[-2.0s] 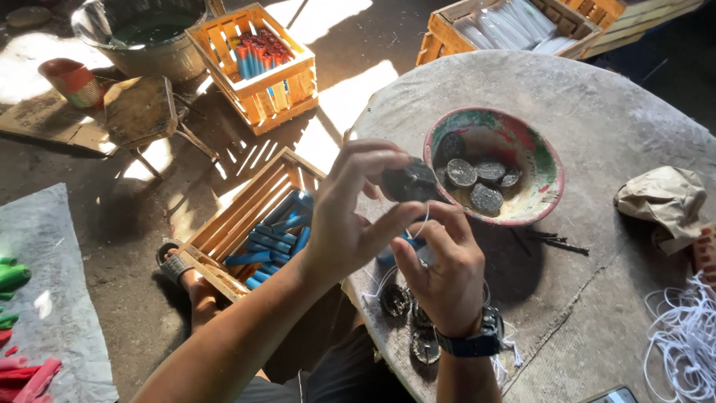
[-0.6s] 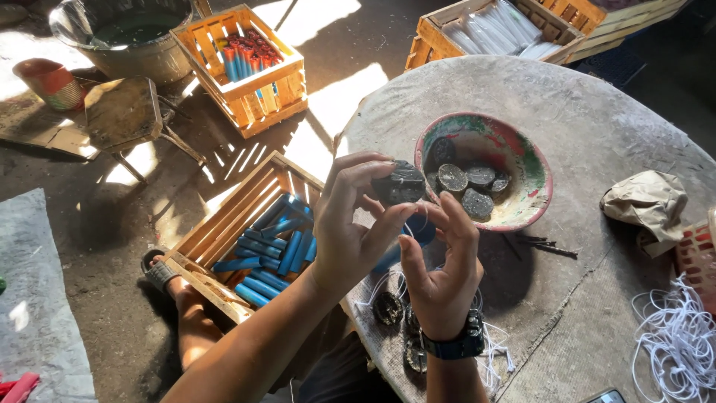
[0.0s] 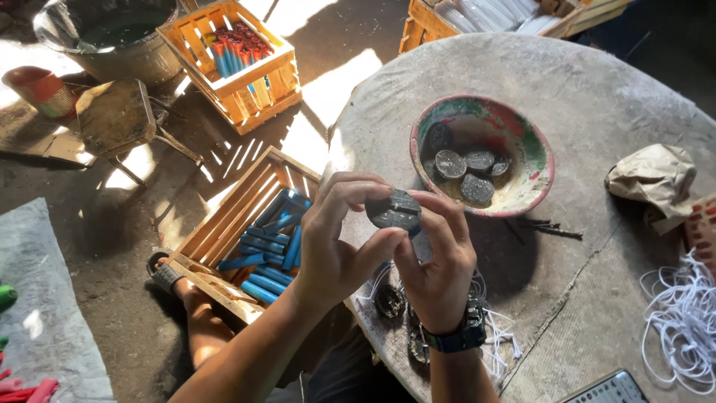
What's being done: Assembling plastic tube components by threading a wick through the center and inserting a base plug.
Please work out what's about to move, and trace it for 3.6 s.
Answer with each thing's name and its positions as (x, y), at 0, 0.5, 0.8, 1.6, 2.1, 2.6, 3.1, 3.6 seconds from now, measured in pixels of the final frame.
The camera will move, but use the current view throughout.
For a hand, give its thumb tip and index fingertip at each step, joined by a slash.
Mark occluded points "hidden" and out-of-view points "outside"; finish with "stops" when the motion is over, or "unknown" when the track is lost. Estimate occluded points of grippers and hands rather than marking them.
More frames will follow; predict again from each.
blue plastic tube: (405, 237) (415, 231) (423, 225) (391, 261) (480, 229) (495, 223) (494, 225) (457, 202)
dark round base plug with wick: (393, 210) (400, 200) (407, 210) (402, 217) (533, 190) (529, 191) (524, 193) (483, 190)
left hand: (397, 232)/(387, 196) (407, 220)/(390, 186) (410, 227)/(399, 191) (409, 238)/(399, 197) (387, 275)/(379, 238) (453, 262)/(446, 264) (464, 277)/(480, 258) (461, 181)/(441, 186)
right hand: (396, 232)/(405, 203) (394, 235)/(417, 208) (400, 232)/(440, 185) (396, 236)/(406, 202) (542, 213)/(513, 189) (539, 212)/(511, 190) (533, 210)/(501, 189) (494, 205)/(465, 193)

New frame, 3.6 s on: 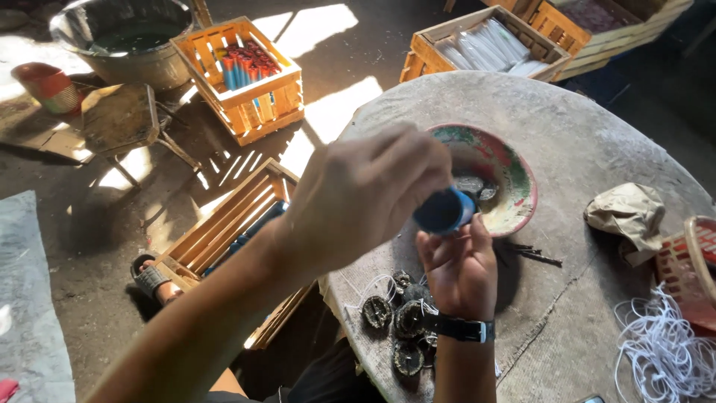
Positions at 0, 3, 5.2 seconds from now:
blue plastic tube: (446, 210) (443, 261) hidden
dark round base plug with wick: (470, 201) (454, 255) hidden
left hand: (450, 173)/(433, 175) (580, 208)/(570, 205) (531, 175)/(526, 179)
right hand: (479, 215)/(453, 203) (376, 312)/(369, 313) unknown

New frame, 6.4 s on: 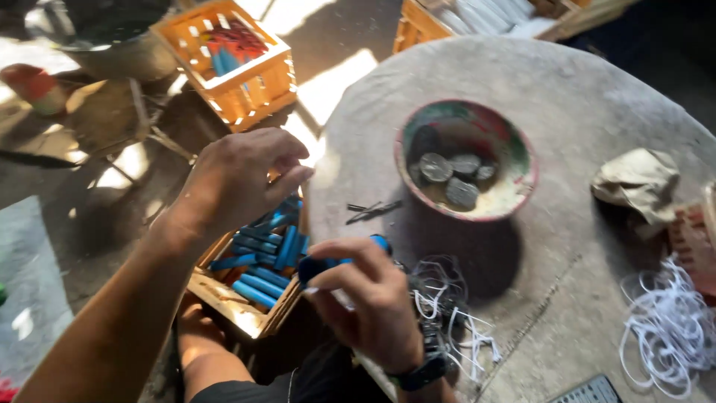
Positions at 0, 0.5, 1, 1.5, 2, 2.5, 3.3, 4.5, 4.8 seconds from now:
blue plastic tube: (341, 260) (380, 245) (401, 225) (410, 228) (422, 232) (425, 231) (410, 230) (393, 235) (397, 233)
dark round base plug with wick: (383, 242) (417, 228) (395, 235) (373, 242) hidden hidden hidden hidden hidden
bunch of dark nails: (373, 210) (392, 204) (369, 207) stops
single dark nail: hidden hidden (386, 182) (376, 170) (401, 248) (408, 247) (396, 229) (388, 217) (392, 224)
left hand: (306, 172)/(298, 164) (383, 204)/(377, 196) (372, 189)/(376, 185) (380, 178)/(381, 175) (400, 244)/(396, 244) (401, 243)/(401, 241) (388, 222)/(372, 242) (374, 211)/(388, 245) (379, 226)/(387, 264)
right hand: (311, 285)/(315, 289) (339, 271)/(339, 280) (418, 228)/(418, 234) (456, 216)/(448, 221) (446, 224)/(442, 233) (445, 226)/(446, 235) (428, 223)/(426, 232) (396, 229)/(405, 204) (399, 229)/(408, 205)

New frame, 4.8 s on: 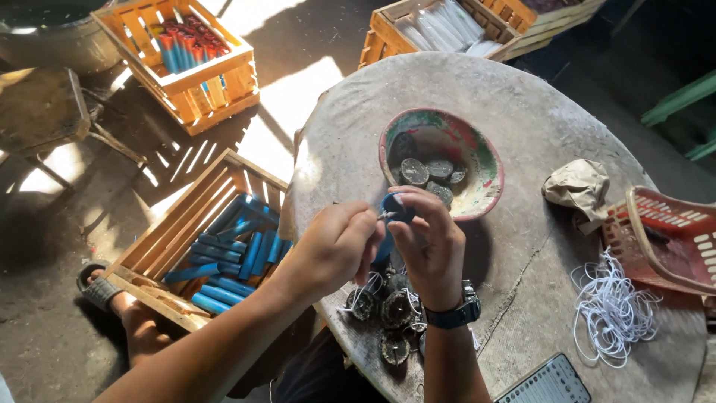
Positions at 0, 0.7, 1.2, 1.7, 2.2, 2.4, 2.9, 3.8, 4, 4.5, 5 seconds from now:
blue plastic tube: (390, 224) (391, 215) (416, 201) (416, 200) (410, 213) (409, 218) (412, 237) (447, 239) (430, 244) (395, 269) (397, 270)
single dark nail: (386, 216) (386, 216) (410, 208) (410, 199) (409, 202) (406, 204) (421, 217) hidden hidden (395, 272) (398, 281)
left hand: (374, 217)/(381, 253) (377, 233)/(373, 252) (397, 225)/(395, 243) (409, 226)/(406, 242) (394, 213)/(398, 240) (386, 203)/(393, 233) (403, 203)/(397, 217) (437, 206)/(437, 212) (424, 215)/(418, 226) (378, 271)/(374, 296) (376, 284)/(376, 307)
right hand: (393, 220)/(399, 199) (401, 216)/(399, 193) (424, 207)/(426, 182) (422, 210)/(425, 179) (403, 223)/(429, 180) (401, 225)/(425, 185) (438, 228)/(437, 227) (449, 215)/(449, 225) (438, 234)/(441, 212) (387, 290)/(395, 250) (391, 304)/(395, 257)

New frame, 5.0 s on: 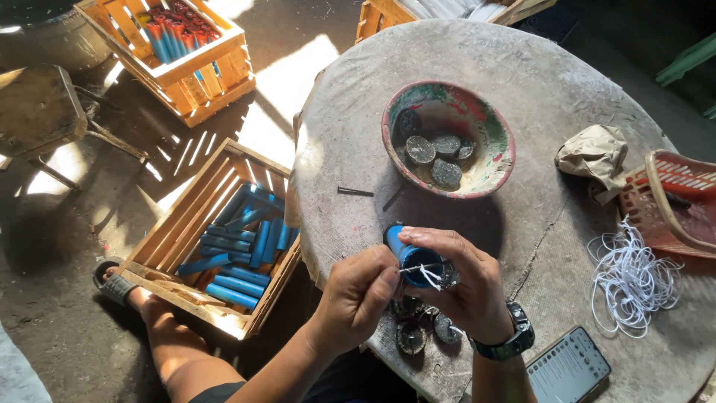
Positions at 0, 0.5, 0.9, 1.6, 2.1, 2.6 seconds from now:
blue plastic tube: (414, 256) (424, 241) (433, 231) (435, 233) (425, 228) (332, 115)
dark round base plug with wick: hidden (358, 229) (347, 237) (360, 248) (345, 241) hidden
single dark nail: (416, 268) (476, 227) (517, 199) (489, 196) (485, 193) (354, 81)
left hand: (394, 272)/(394, 294) (361, 270)/(354, 235) (359, 265)/(344, 210) (374, 276)/(358, 224) (361, 266)/(342, 218) (318, 161)/(299, 140)
right hand: (410, 292)/(411, 242) (459, 277)/(473, 227) (515, 232)/(479, 208) (469, 232)/(458, 207) (448, 232)/(453, 213) (475, 222)/(486, 195)

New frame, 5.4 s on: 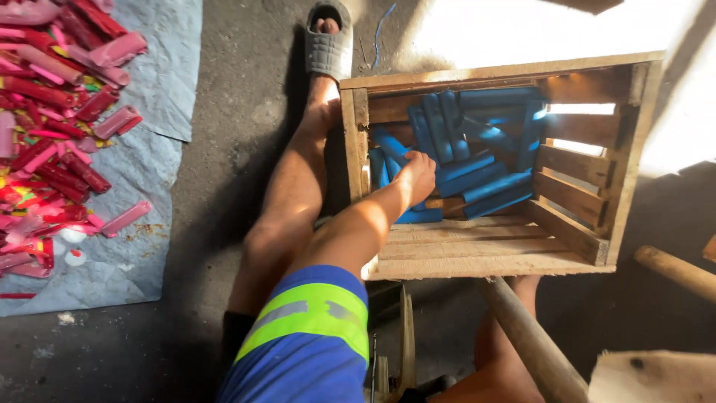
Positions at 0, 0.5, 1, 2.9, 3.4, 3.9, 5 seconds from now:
blue plastic tube: (394, 150) (451, 292) outside hidden hidden outside outside
left hand: (432, 184)/(425, 174) (397, 282)/(389, 266) outside unknown

